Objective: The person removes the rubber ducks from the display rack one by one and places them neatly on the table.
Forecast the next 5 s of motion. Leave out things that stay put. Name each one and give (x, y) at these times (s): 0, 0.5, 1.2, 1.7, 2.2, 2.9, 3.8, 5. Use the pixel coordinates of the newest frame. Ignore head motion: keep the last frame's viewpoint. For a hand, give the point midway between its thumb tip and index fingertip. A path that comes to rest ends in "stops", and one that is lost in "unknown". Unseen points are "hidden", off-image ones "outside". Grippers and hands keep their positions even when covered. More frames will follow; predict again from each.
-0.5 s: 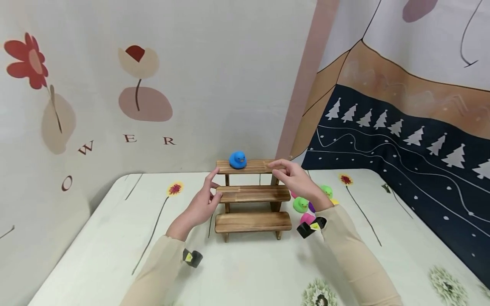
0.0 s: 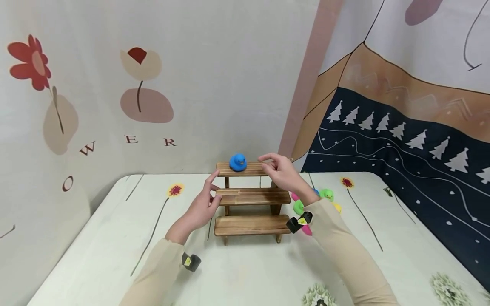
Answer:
blue rubber duck: (238, 163) (238, 163) (237, 163) (238, 163) (239, 163) (244, 165) (254, 170) (272, 180)
right hand: (253, 163) (243, 161) (232, 157) (231, 158) (232, 159) (238, 162) (250, 167) (269, 178)

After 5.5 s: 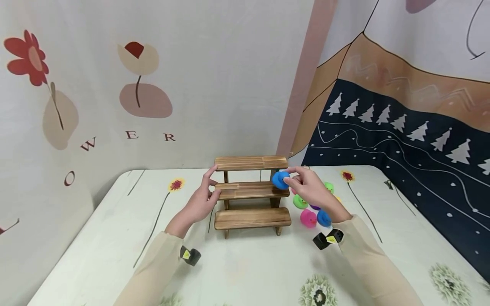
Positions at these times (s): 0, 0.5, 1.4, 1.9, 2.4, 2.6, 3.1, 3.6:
blue rubber duck: (281, 180) (289, 188) (305, 201) (316, 207) (328, 207) (331, 207) (338, 210) (340, 214)
right hand: (278, 176) (286, 185) (303, 198) (312, 205) (326, 205) (329, 204) (334, 205) (336, 211)

